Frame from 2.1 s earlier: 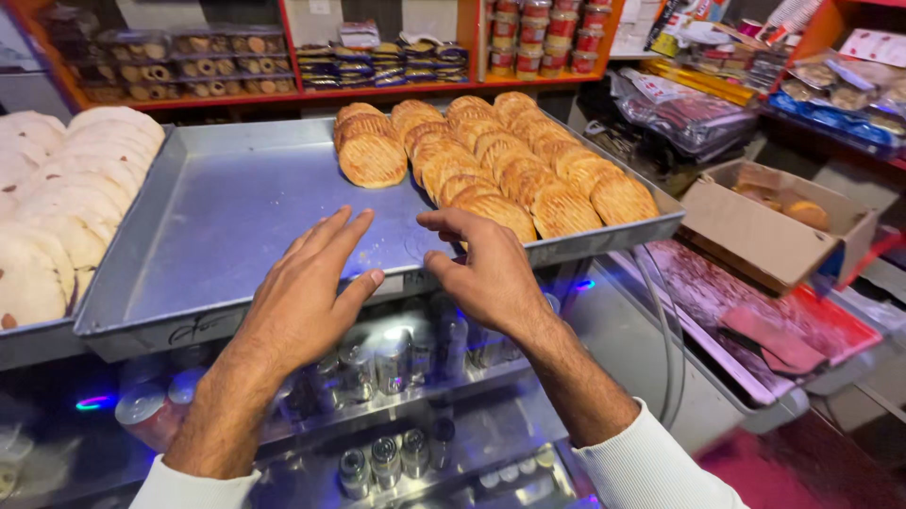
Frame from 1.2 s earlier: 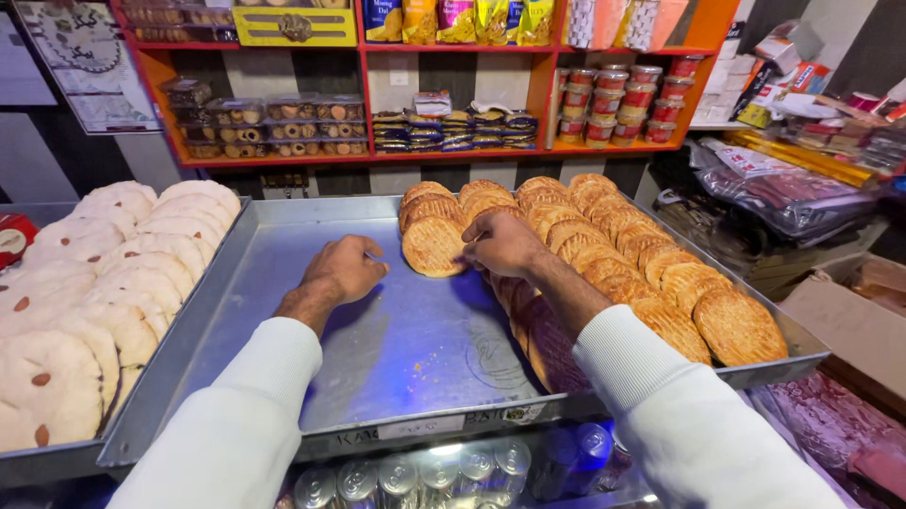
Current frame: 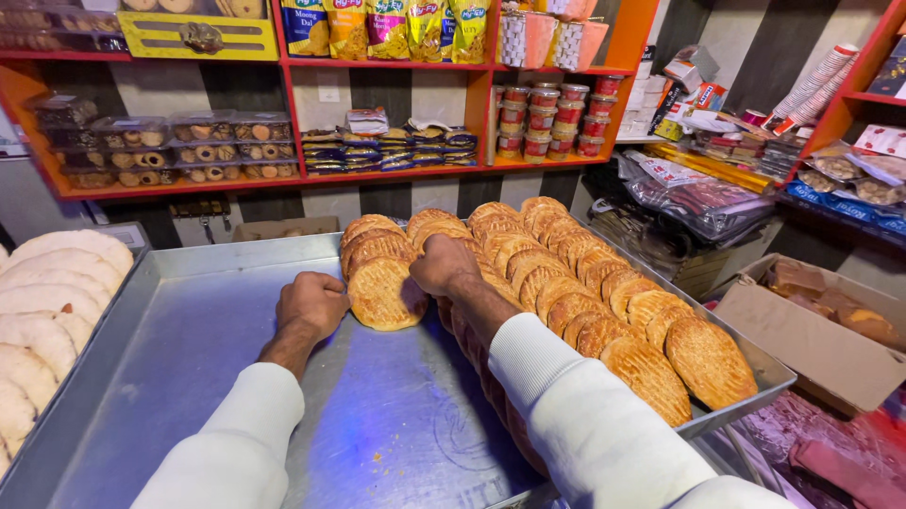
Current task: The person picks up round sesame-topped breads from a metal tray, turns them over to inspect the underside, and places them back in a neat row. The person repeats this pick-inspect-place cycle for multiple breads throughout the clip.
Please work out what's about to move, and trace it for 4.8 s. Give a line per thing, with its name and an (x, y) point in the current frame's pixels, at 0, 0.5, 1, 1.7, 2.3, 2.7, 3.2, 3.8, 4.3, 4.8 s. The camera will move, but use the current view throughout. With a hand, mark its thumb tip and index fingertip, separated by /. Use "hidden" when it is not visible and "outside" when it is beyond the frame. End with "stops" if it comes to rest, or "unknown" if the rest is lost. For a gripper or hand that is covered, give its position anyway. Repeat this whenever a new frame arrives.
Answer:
round golden sesame bread: (386, 294) (383, 290) (374, 287) (375, 283) (376, 246) (363, 248) (368, 244) (361, 259) (361, 257) (412, 249)
left hand: (352, 300)/(344, 290) (350, 305)/(335, 291) (344, 300)/(334, 288) (342, 297)/(335, 283) (359, 255)/(336, 218) (340, 260)/(315, 234) (355, 257)/(326, 231) (338, 262)/(319, 235) (336, 264)/(314, 225) (362, 251)/(327, 201)
right hand: (413, 263)/(421, 269) (409, 257)/(410, 253) (411, 254)/(400, 253) (398, 261)/(395, 251) (409, 243)/(406, 236) (386, 244)/(385, 242) (395, 252)/(397, 247) (381, 260)/(386, 253) (381, 253)/(387, 243) (413, 237)/(412, 220)

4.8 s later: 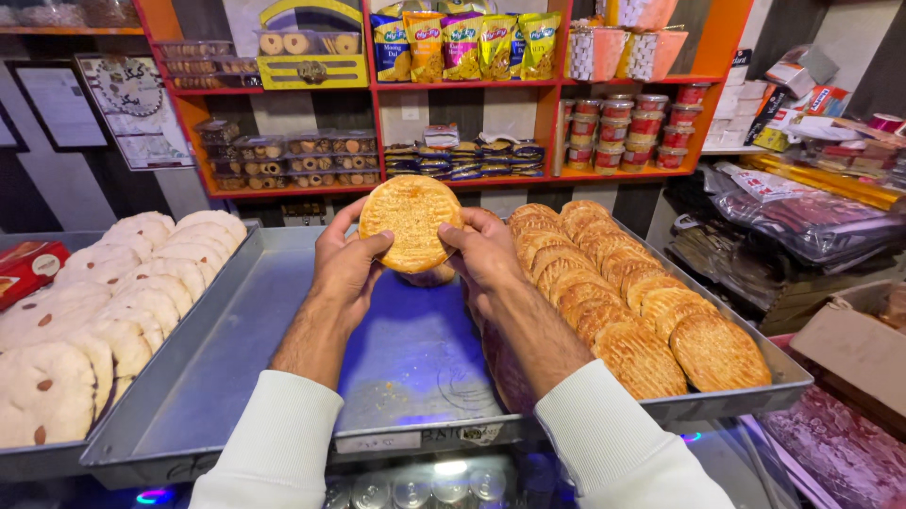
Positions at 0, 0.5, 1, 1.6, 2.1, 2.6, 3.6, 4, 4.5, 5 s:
round golden sesame bread: (411, 223) (431, 255) (463, 276) (456, 348) (499, 424) outside hidden hidden hidden hidden
left hand: (394, 233)/(373, 195) (410, 269)/(387, 225) (446, 291)/(422, 244) (437, 350)/(419, 305) (474, 424)/(457, 348) outside/(656, 478) unknown
right hand: (439, 226)/(443, 214) (462, 271)/(464, 246) (497, 291)/(501, 263) (486, 372)/(506, 339) (540, 474)/(579, 423) outside unknown

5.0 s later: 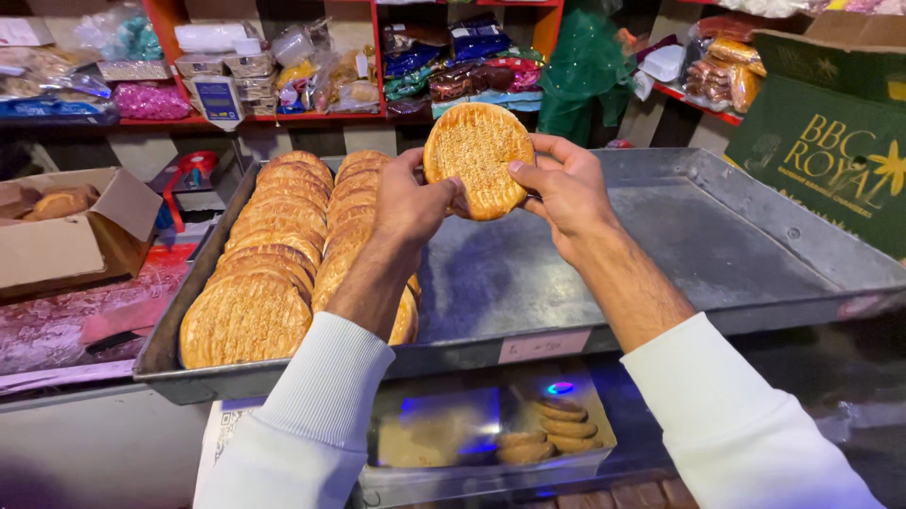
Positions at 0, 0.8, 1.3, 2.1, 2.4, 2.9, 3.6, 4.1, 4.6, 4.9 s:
round golden sesame bread: (478, 160) (452, 178) (452, 179) (433, 180) (432, 181) (433, 182) (434, 188) (433, 180) stops
left hand: (460, 187)/(444, 152) (466, 204)/(451, 206) (467, 210)/(453, 205) (480, 229)/(450, 204) (484, 232)/(455, 208) (492, 234)/(453, 209) (479, 225)/(449, 199) (474, 229)/(446, 202) stops
right hand: (509, 164)/(519, 139) (475, 173)/(477, 158) (466, 178)/(472, 170) (448, 182)/(455, 179) (453, 188)/(460, 187) stops

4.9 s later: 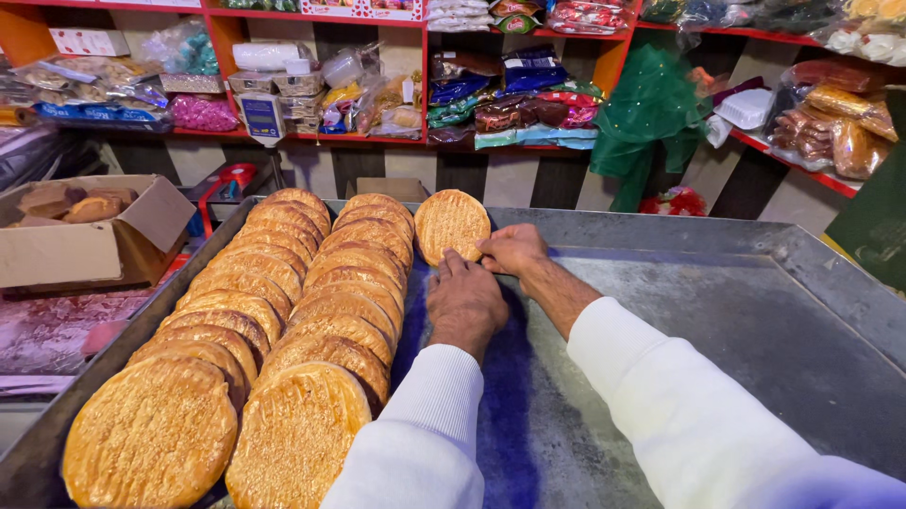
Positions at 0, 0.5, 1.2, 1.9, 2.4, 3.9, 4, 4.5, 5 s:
left hand: (491, 297)/(461, 262) (488, 274)/(470, 253) (496, 242)/(492, 243) (490, 307)/(488, 296) (501, 334)/(485, 382) unknown
right hand: (479, 242)/(487, 241) (497, 231)/(499, 240) (514, 210)/(518, 216) (559, 285)/(544, 286) (598, 326)/(596, 384) outside unknown

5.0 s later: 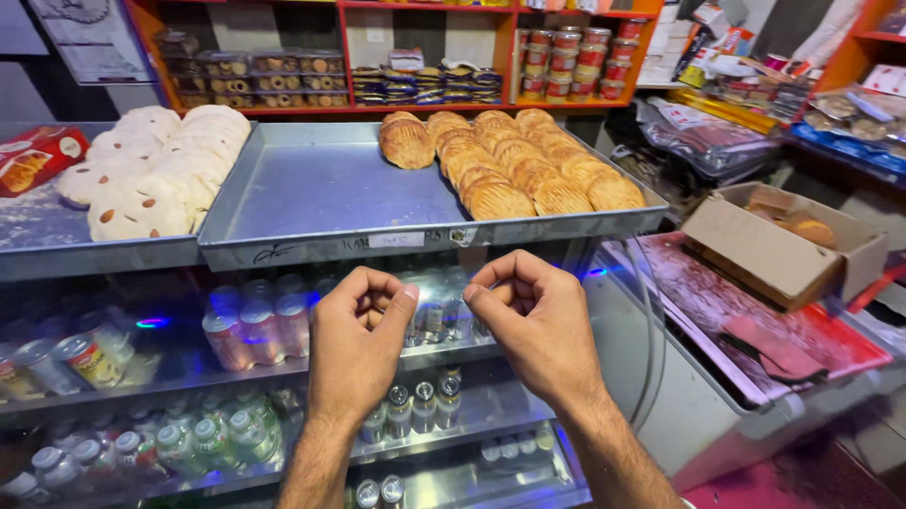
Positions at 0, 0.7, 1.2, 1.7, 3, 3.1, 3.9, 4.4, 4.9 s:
round browned sesame bread: (406, 144) (406, 144) (406, 144) (406, 144) (392, 154) (390, 154) (388, 135) (394, 133) (385, 129)
left hand: (410, 292)/(408, 298) (405, 198)/(398, 190) (382, 152)/(380, 149) (387, 166)/(384, 165) (384, 163)/(366, 161) (384, 164)/(370, 161) (374, 137)/(361, 129) (384, 142)/(375, 134) (373, 138)/(364, 129)
right hand: (471, 295)/(472, 289) (443, 209)/(443, 208) (401, 175)/(407, 179) (398, 171)/(418, 170) (405, 165)/(410, 173) (405, 165)/(408, 175) (410, 139)/(410, 144) (417, 141)/(424, 141) (406, 141)/(413, 139)

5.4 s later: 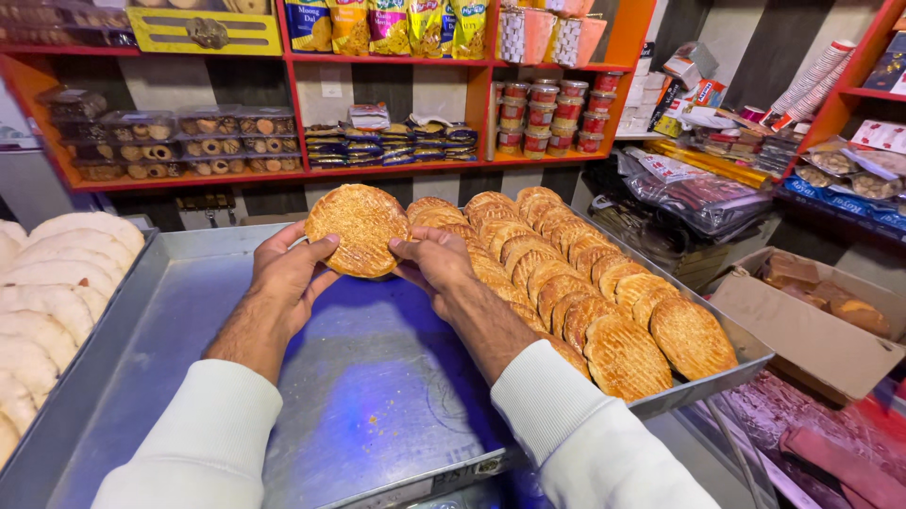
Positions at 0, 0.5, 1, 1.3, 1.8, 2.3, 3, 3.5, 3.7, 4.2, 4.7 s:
round browned sesame bread: (357, 230) (400, 240) (501, 338) (565, 437) (670, 477) outside outside hidden hidden hidden hidden
left hand: (338, 238)/(321, 219) (378, 245)/(359, 224) (468, 331)/(437, 289) (520, 392)/(484, 346) (635, 477)/(573, 394) outside/(650, 467) outside unknown
right hand: (389, 242)/(402, 234) (438, 258)/(445, 242) (542, 379)/(534, 341) (596, 444)/(570, 396) (709, 501)/(681, 451) outside unknown

